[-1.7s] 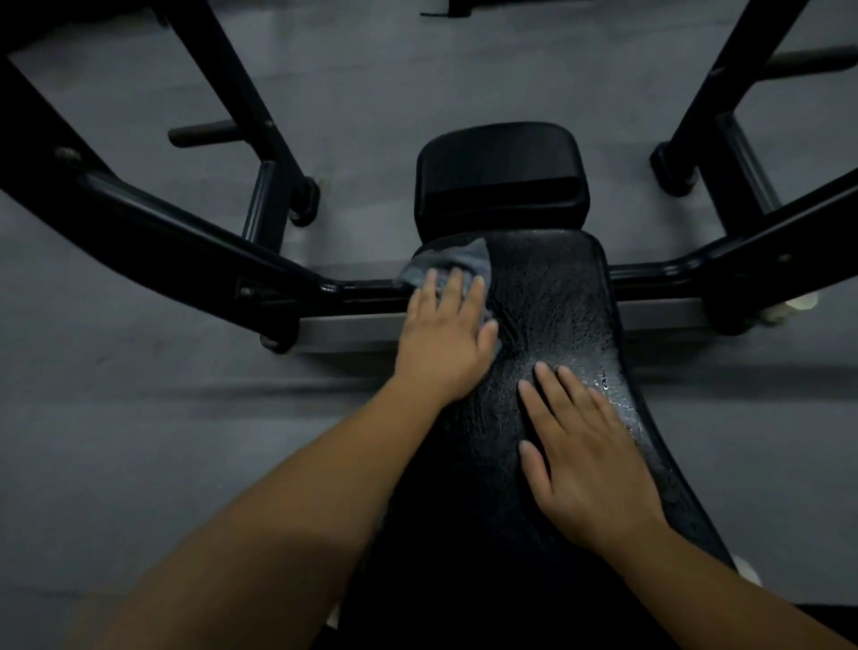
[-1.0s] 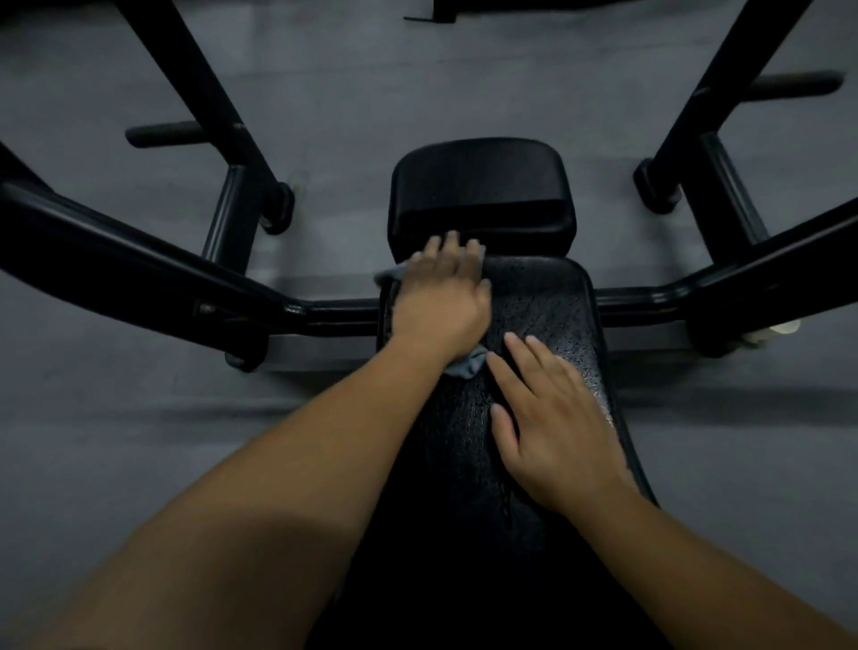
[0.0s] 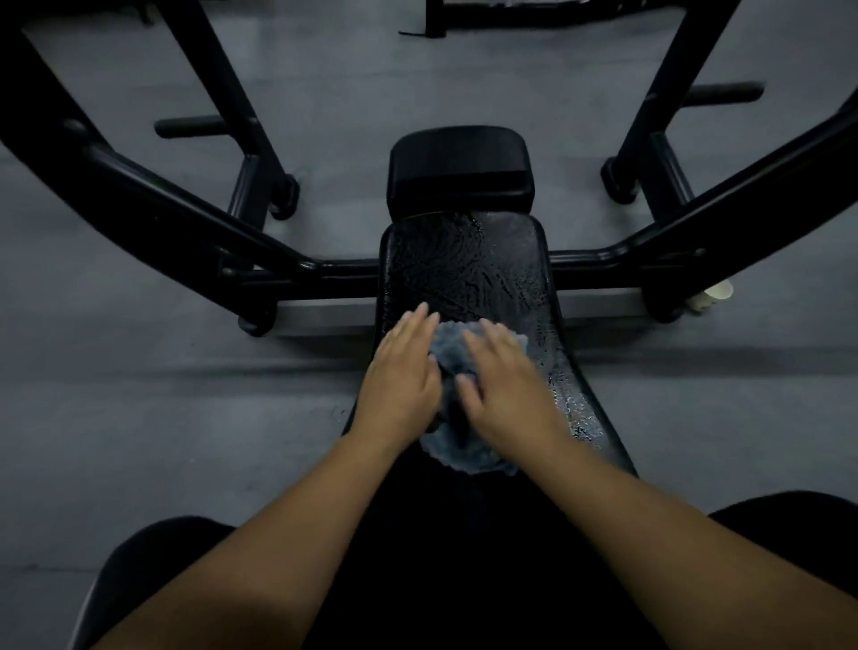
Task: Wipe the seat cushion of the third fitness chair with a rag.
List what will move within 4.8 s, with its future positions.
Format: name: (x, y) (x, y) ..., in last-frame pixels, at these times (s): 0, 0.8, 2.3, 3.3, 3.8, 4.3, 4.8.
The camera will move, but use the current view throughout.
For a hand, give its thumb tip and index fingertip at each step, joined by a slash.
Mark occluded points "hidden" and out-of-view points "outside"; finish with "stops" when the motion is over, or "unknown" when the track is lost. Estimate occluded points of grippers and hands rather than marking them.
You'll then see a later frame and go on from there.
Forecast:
blue-gray rag: (469, 391) (500, 257) (521, 293) (482, 417) (421, 301) (432, 345) (401, 319)
left hand: (428, 357)/(429, 316) (432, 311)/(421, 278) (442, 357)/(435, 322) (430, 417)/(422, 377) (431, 396)/(423, 354) (448, 367)/(435, 309) (437, 350)/(427, 309)
right hand: (464, 376)/(468, 339) (474, 268)/(478, 243) (502, 322)/(515, 291) (470, 473)/(462, 419) (422, 335)/(405, 313) (502, 343)/(491, 313) (499, 380)/(500, 346)

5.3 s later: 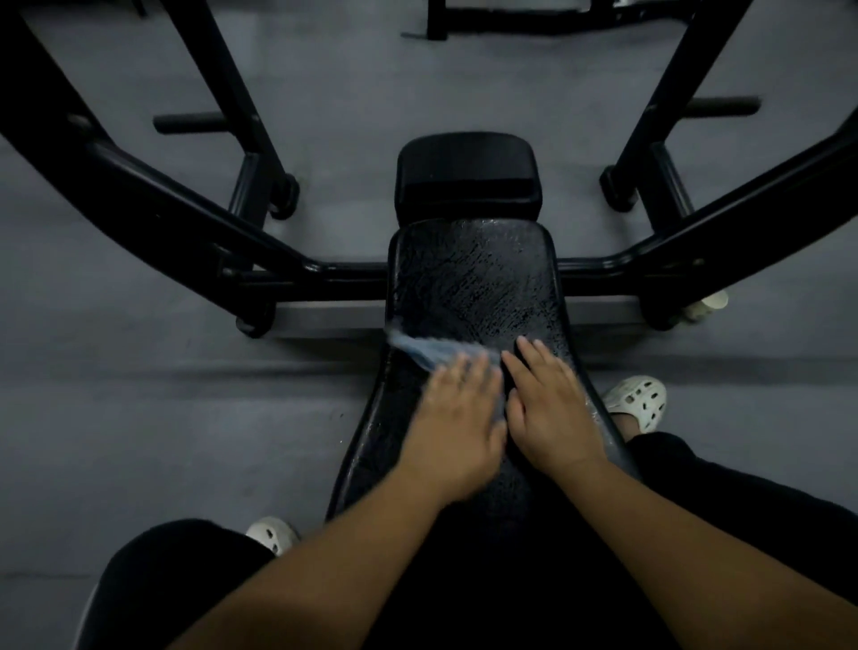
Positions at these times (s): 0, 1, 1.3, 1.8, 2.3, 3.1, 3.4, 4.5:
blue-gray rag: (449, 365) (502, 239) (503, 260) (493, 276) (492, 255) (486, 165) (458, 167) (448, 150)
left hand: (503, 420)/(489, 364) (461, 253)/(456, 228) (458, 281)/(451, 260) (452, 278)/(441, 235) (462, 248)/(451, 222) (442, 182)/(431, 163) (433, 187)/(422, 157) (455, 165)/(455, 150)
right hand: (515, 394)/(507, 360) (470, 255)/(474, 229) (471, 276)/(469, 253) (474, 279)/(483, 239) (470, 260)/(476, 239) (479, 168)/(480, 159) (460, 181)/(454, 156) (502, 159)/(508, 138)

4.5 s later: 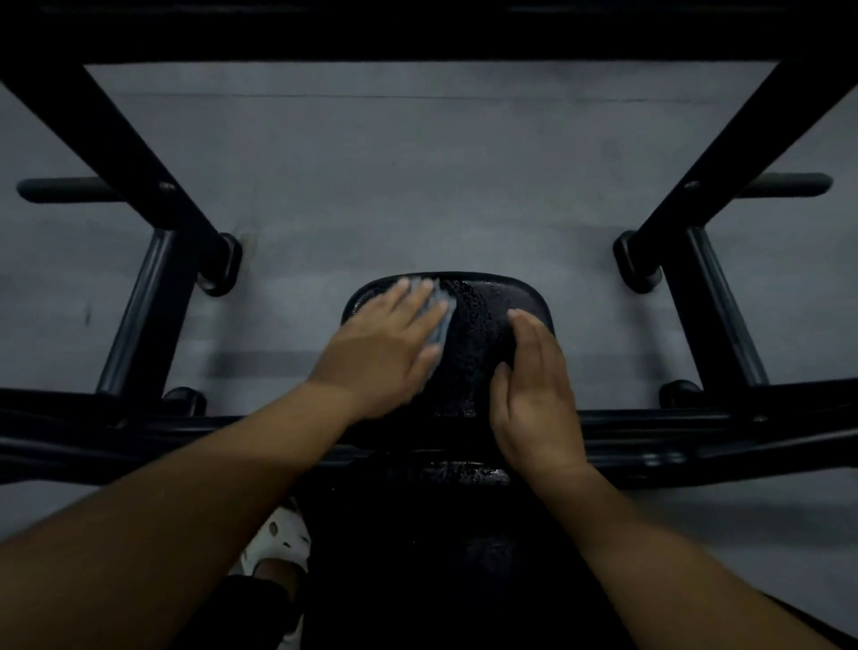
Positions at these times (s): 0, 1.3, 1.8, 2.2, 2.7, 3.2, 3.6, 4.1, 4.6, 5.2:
blue-gray rag: (418, 315) (486, 322) (484, 460) (513, 534) (456, 365) (495, 325) (482, 318) (497, 385) (494, 501) (415, 516)
left hand: (430, 348)/(431, 306) (385, 352)/(370, 303) (413, 451)/(397, 410) (417, 467)/(400, 406) (417, 458)/(404, 405) (390, 437)/(382, 387) (384, 440)/(359, 382) (390, 441)/(370, 397) (388, 525)/(407, 501) (443, 593)/(439, 501)
right hand: (504, 361)/(513, 313) (440, 322)/(479, 283) (478, 510)/(461, 449) (503, 572)/(504, 480) (480, 344)/(466, 327) (445, 340)/(454, 301) (459, 341)/(458, 307) (447, 413)/(453, 377) (480, 557)/(484, 496) (458, 603)/(478, 520)

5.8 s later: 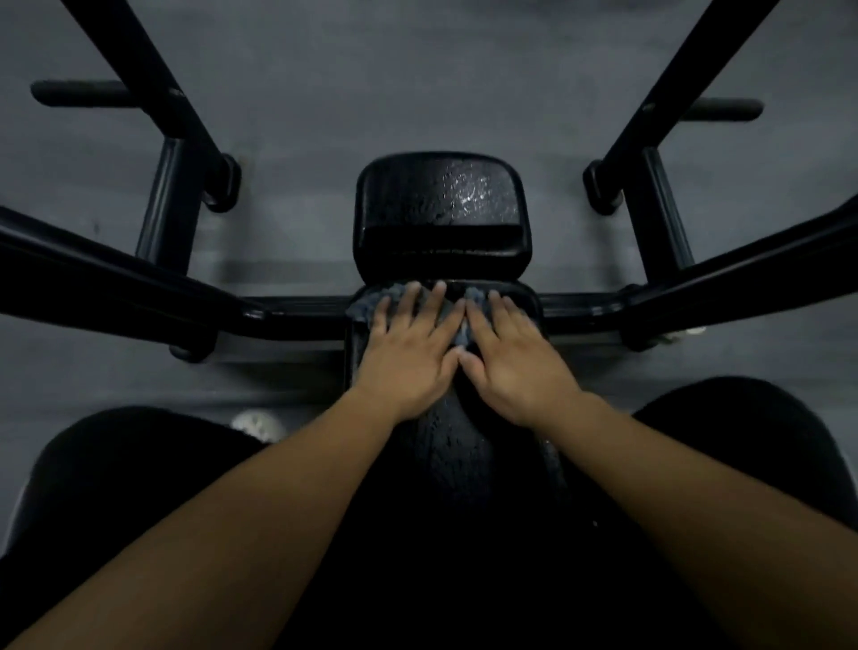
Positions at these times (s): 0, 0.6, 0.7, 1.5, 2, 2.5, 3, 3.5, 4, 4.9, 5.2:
blue-gray rag: (442, 311) (433, 299) (430, 320) (446, 491) (438, 550) outside outside outside outside outside hidden
left hand: (459, 347)/(456, 298) (446, 327)/(438, 284) (444, 346)/(435, 303) (435, 468)/(409, 412) (434, 542)/(397, 477) outside outside outside outside unknown
right hand: (461, 351)/(473, 298) (476, 328)/(479, 280) (479, 355)/(481, 305) (482, 496)/(492, 426) (489, 565)/(499, 481) outside outside outside outside outside unknown

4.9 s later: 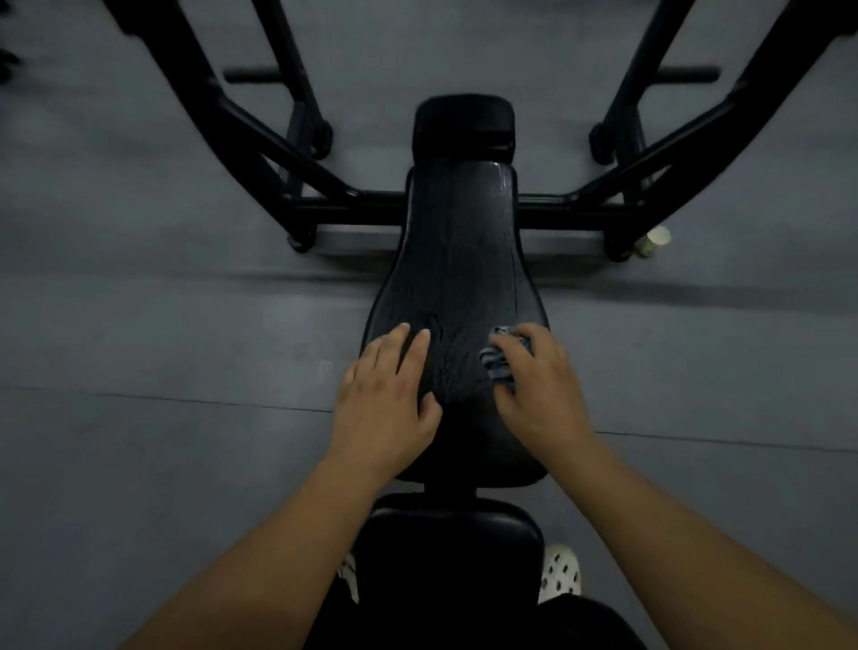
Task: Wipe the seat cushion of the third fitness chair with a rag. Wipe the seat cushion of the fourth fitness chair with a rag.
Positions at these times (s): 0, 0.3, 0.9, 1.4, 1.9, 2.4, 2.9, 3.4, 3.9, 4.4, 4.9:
blue-gray rag: (504, 357) (499, 389) hidden hidden hidden hidden hidden hidden hidden hidden outside
left hand: (428, 395)/(418, 330) (422, 483)/(377, 374) unknown
right hand: (503, 383)/(496, 343) (494, 439)/(486, 366) unknown

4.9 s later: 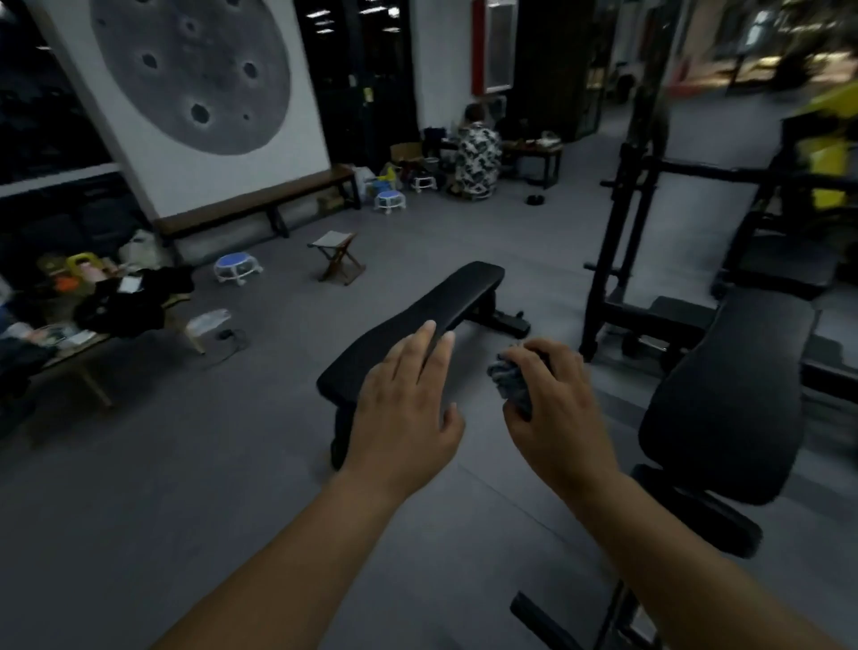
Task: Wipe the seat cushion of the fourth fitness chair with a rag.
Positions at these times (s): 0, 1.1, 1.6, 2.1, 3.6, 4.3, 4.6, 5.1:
blue-gray rag: (516, 379) (648, 216) (737, 208) (772, 241) (812, 274) (785, 246) (771, 255) (778, 253)
left hand: (452, 406)/(442, 331) (619, 201)/(639, 175) (704, 202)/(728, 182) (753, 231)/(778, 219) (783, 251)/(804, 250) (783, 238)/(801, 240) (763, 252)/(780, 248) (764, 259)/(784, 258)
right hand: (513, 406)/(510, 357) (640, 225)/(655, 208) (726, 217)/(742, 203) (762, 243)/(781, 236) (805, 270)/(834, 279) (775, 247)/(803, 243) (780, 257)/(795, 264) (776, 266)/(795, 271)

